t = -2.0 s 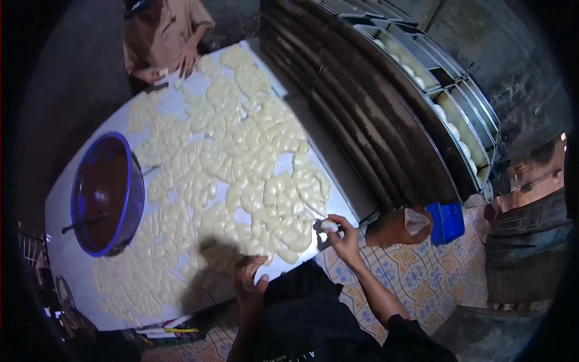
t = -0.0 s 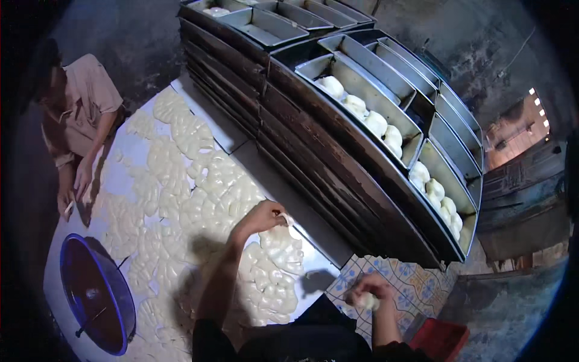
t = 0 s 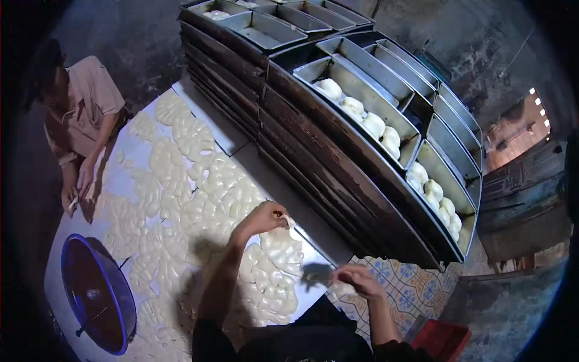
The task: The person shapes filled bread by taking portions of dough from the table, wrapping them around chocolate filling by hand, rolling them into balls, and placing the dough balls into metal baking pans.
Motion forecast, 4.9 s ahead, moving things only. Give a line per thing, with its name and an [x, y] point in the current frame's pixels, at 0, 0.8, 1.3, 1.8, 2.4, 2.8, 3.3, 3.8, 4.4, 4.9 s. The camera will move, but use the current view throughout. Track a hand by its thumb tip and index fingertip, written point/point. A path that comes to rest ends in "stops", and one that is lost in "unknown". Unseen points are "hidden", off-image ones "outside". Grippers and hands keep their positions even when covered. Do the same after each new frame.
stretchy pale dough piece: [342, 288] [302, 226] [288, 252] [284, 251] [285, 252] [306, 255] [290, 266] [314, 259] [277, 252] [286, 237]
left hand: [285, 221]/[285, 216] [278, 226]/[278, 222] [270, 205]/[265, 206] [188, 213]/[195, 207] [245, 245]/[251, 249] [267, 266]/[266, 252] [296, 267]/[292, 259] [272, 272]/[269, 259] [233, 248]/[238, 240] [276, 244]/[268, 216]
right hand: [350, 278]/[334, 271] [318, 213]/[318, 208] [300, 254]/[305, 228] [305, 252]/[306, 234] [309, 245]/[306, 224] [302, 261]/[304, 234] [313, 257]/[292, 246] [310, 256]/[307, 246] [276, 238]/[272, 224] [292, 229]/[288, 216]

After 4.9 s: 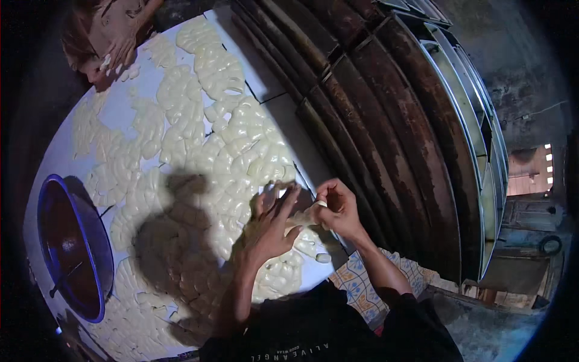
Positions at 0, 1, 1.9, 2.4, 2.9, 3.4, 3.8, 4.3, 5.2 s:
stretchy pale dough piece: [309, 214] [314, 220] [362, 211] [424, 106] [306, 211] [310, 203] [394, 183] [335, 229] [319, 213]
left hand: [295, 219]/[294, 186] [269, 184]/[263, 199] [277, 191]/[270, 179] [328, 197]/[324, 180] [290, 178]/[292, 175] [318, 211]/[323, 188] [291, 201]/[285, 194] [273, 175]/[268, 144] [302, 229]/[297, 201]
right hand: [318, 206]/[317, 190] [341, 161]/[336, 148] [534, 125]/[533, 105] [528, 92]/[525, 74] [340, 241]/[338, 220] [316, 203]/[310, 185] [409, 194]/[418, 173] [331, 225]/[329, 210] [325, 204]/[323, 203]

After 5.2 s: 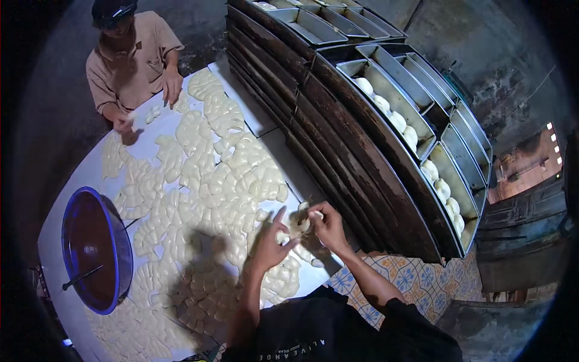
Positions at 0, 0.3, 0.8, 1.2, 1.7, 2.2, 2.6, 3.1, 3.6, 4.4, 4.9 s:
stretchy pale dough piece: [308, 220] [344, 207] [294, 232] [362, 263] [322, 241] [302, 202] hidden hidden hidden hidden hidden
filled dough ball: hidden hidden hidden hidden hidden hidden [287, 281] [280, 309] [259, 298] [111, 255] [132, 275]
left hand: [294, 234]/[287, 210] [293, 232]/[293, 226] [291, 238]/[292, 222] [290, 238]/[293, 229] [295, 258]/[292, 257] [262, 274]/[264, 273] [286, 295]/[277, 276] [267, 307]/[260, 285] [259, 306]/[242, 293] [93, 254]/[104, 248] [102, 269]/[131, 263]
right hand: [312, 212]/[311, 212] [350, 195]/[340, 190] [298, 237]/[300, 224] [368, 257]/[367, 244] [336, 238]/[337, 223] [309, 194]/[303, 187] [294, 277]/[286, 276] [294, 292]/[286, 285] [254, 300]/[245, 287] [184, 298]/[173, 256] [181, 277]/[177, 262]

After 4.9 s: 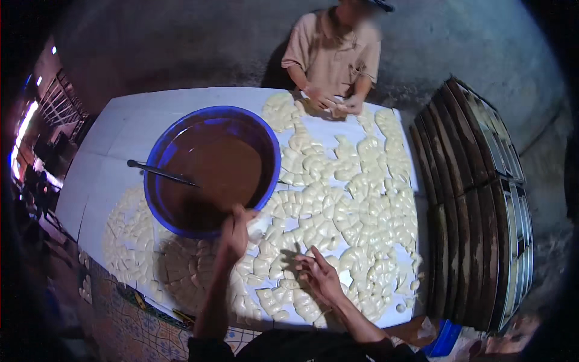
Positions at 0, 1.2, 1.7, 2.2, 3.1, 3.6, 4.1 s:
filled dough ball: [257, 227] [354, 329] [390, 304] [377, 309] [507, 259] [516, 265] [516, 265]
left hand: [239, 200]/[261, 215] [358, 319]/[376, 306] [353, 301]/[357, 294] [339, 293]/[341, 287] [339, 284]/[340, 278] [320, 282]/[321, 274] [360, 298]/[365, 288]
right hand: [313, 261]/[308, 245] [366, 327]/[360, 314] [396, 310]/[400, 299] [380, 311]/[386, 302] [519, 249]/[511, 253] [416, 307]/[419, 300] [377, 305]/[379, 297]

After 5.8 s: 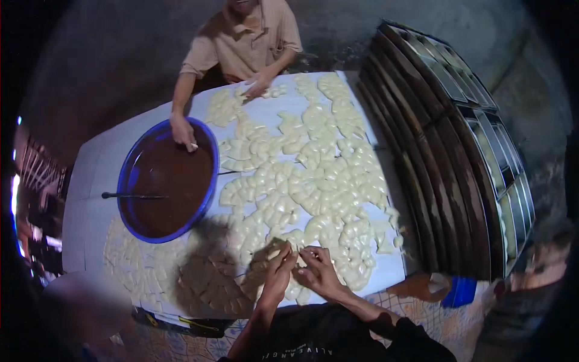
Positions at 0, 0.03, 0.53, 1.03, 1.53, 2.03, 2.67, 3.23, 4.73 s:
filled dough ball: [299, 261] [302, 262] [326, 282] [374, 271] [351, 268] [319, 263] [194, 184] [277, 238] [379, 263]
left hand: [289, 251]/[291, 242] [300, 257]/[296, 245] [328, 276]/[326, 279] [332, 278]/[334, 269] [305, 272]/[305, 270] [317, 263]/[314, 259] [184, 172]/[191, 180] [232, 216]/[264, 222] [339, 278]/[337, 261]
right hand: [306, 260]/[303, 250] [310, 264]/[306, 253] [333, 283]/[333, 273] [373, 280]/[378, 262] [390, 240]/[393, 237] [332, 245]/[317, 241] [299, 245]/[299, 222] [291, 235]/[280, 233] [383, 260]/[383, 254]

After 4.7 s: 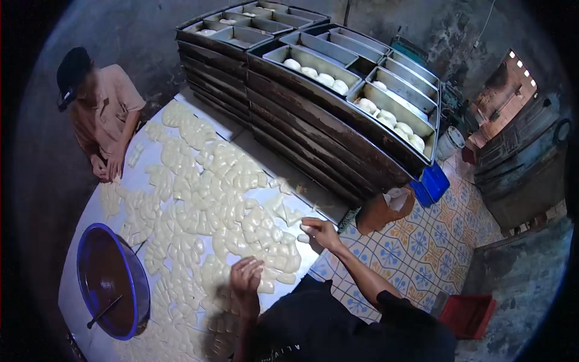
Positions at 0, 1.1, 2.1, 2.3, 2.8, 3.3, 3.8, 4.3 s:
filled dough ball: [307, 232] [396, 98] [388, 105] [393, 100] hidden hidden hidden hidden
small pale dough portion: hidden hidden hidden hidden hidden [293, 262] [239, 293] [206, 296]
left hand: [261, 274]/[251, 261] [279, 267]/[278, 260] [315, 248]/[307, 238] [307, 251]/[307, 246] [281, 267]/[281, 261] [270, 269]/[285, 256] [209, 296]/[224, 265] [209, 300]/[203, 295]
right hand: [308, 227]/[304, 222] [389, 101]/[390, 97] [403, 110]/[394, 98] [420, 106]/[422, 78] [313, 217]/[306, 212] [308, 237]/[297, 224] [244, 296]/[229, 289] [205, 292]/[198, 289]

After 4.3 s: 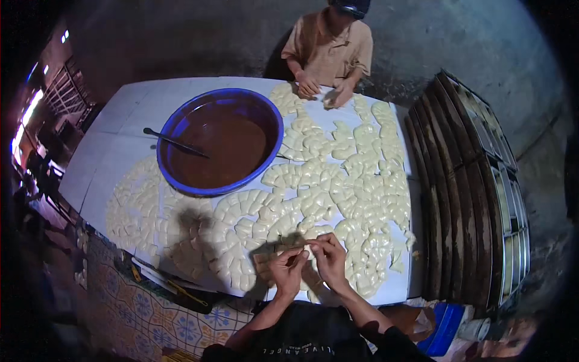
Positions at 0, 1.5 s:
left hand: [305, 253]/[303, 245] [311, 257]/[315, 239]
right hand: [314, 246]/[310, 238] [320, 259]/[321, 246]

